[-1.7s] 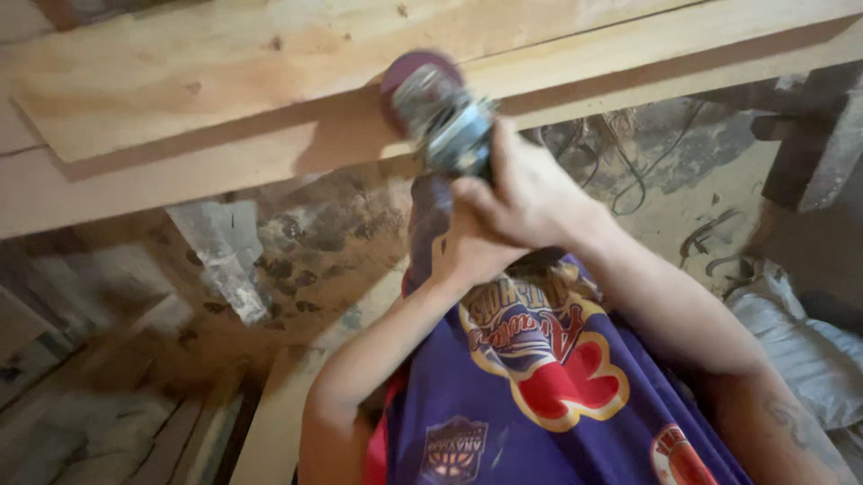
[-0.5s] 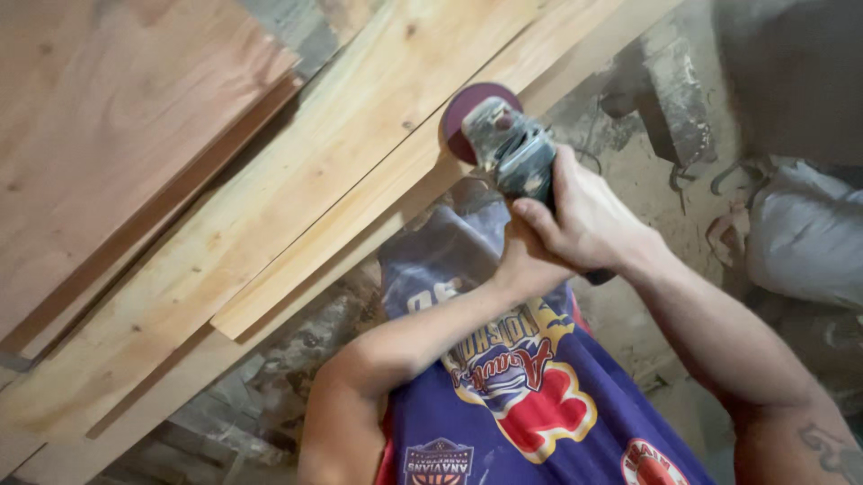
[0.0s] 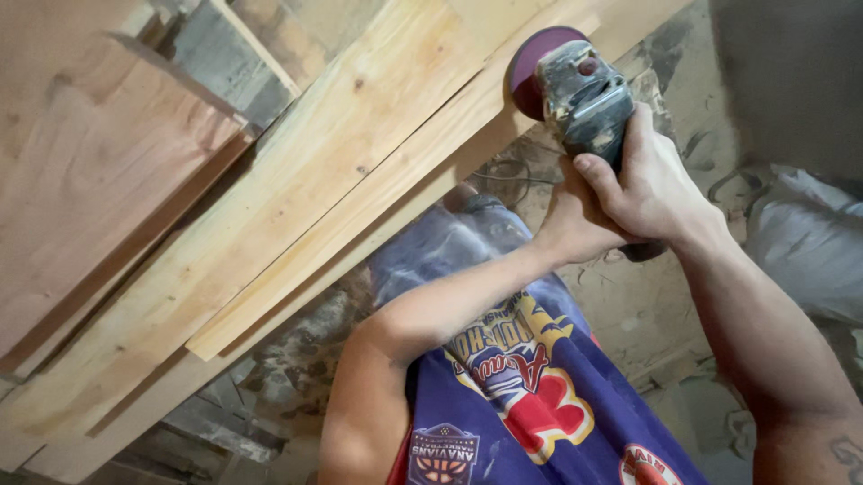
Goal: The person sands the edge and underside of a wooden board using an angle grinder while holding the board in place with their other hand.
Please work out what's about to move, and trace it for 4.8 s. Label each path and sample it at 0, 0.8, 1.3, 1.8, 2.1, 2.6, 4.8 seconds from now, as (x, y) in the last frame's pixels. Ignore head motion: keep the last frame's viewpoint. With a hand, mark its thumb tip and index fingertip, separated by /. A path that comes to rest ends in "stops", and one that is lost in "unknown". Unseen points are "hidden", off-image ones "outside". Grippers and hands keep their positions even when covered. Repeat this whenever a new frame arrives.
angle grinder with maroon sanding disc: (593, 116) (517, 131) (507, 139) (605, 74) (525, 135) (573, 140) (616, 200)
wide knotty wooden board: (391, 182) (391, 182) (391, 182) (391, 182) (391, 182) (391, 182) (231, 260)
left hand: (655, 216)/(639, 162) (579, 236)/(561, 169) (590, 233)/(564, 187) (650, 198)/(622, 125) (589, 241)/(562, 181) (635, 243)/(620, 196) (250, 261)/(197, 218)
right hand: (586, 161)/(620, 111) (516, 173)/(555, 129) (504, 188)/(533, 138) (590, 113)/(629, 81) (521, 178)/(555, 127) (565, 192)/(598, 141) (630, 193)/(627, 159)

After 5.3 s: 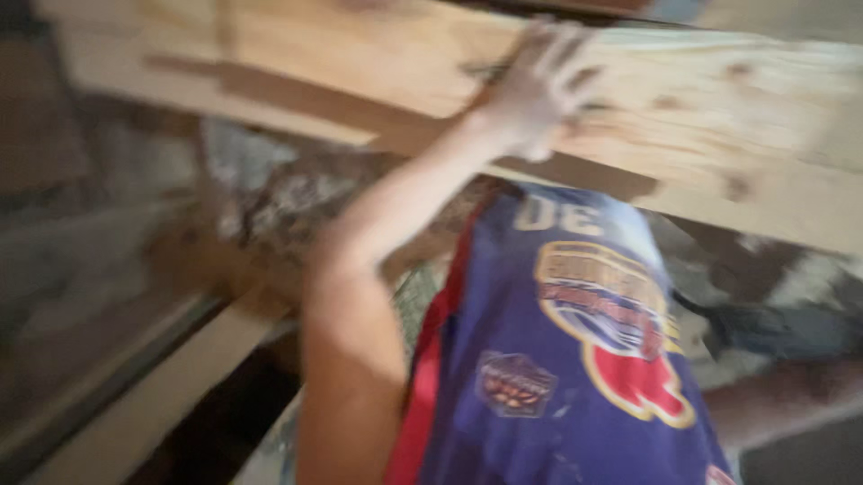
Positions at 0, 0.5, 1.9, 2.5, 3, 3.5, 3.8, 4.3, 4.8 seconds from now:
angle grinder with maroon sanding disc: (782, 330) hidden outside (807, 427) (806, 426) (847, 430) (854, 396) (843, 345) (797, 296)
wide knotty wooden board: (499, 74) (552, 74) (710, 50) stops
wooden board with grooved edge: hidden hidden outside outside outside (769, 174) (700, 148) (682, 145) (703, 144)
left hand: (555, 144)/(606, 73) (577, 125)/(605, 93) outside outside (781, 111)/(814, 60) (613, 181)/(642, 151) (512, 128)/(538, 104) (464, 126)/(478, 94) (527, 185)/(523, 139)

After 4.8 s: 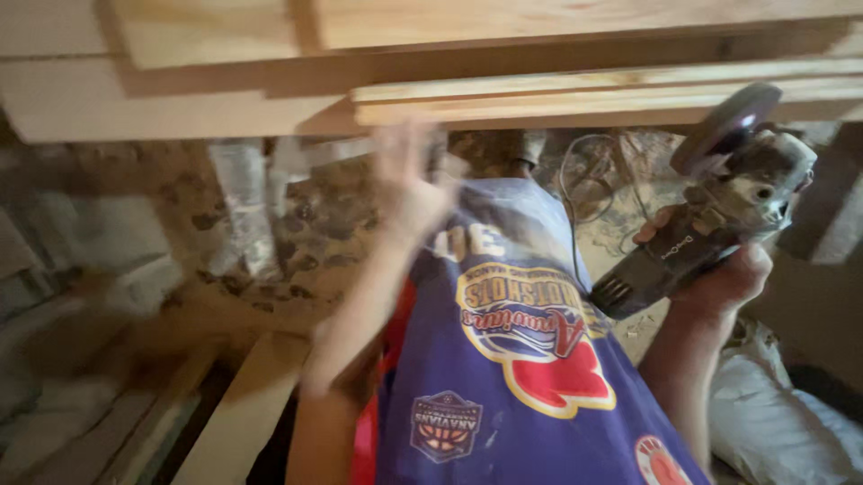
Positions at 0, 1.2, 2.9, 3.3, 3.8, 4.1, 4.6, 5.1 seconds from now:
angle grinder with maroon sanding disc: (715, 216) (543, 165) (854, 229) outside (670, 167) (472, 149) (381, 136) (484, 146)
wooden board with grooved edge: (607, 94) (607, 94) (607, 94) (606, 68) (569, 69) stops
left hand: (450, 169)/(431, 124) (564, 266)/(528, 178) (600, 121)/(598, 116) (586, 109)/(577, 114) (618, 267)/(616, 180) (539, 266)/(483, 172) (463, 234)/(411, 159) (537, 259)/(485, 163)
right hand: (751, 250)/(703, 202) (535, 187)/(540, 168) (800, 260)/(821, 231) (824, 239)/(832, 207) (658, 201)/(659, 166) (460, 188)/(466, 152) (367, 162)/(391, 128) (467, 178)/(480, 155)

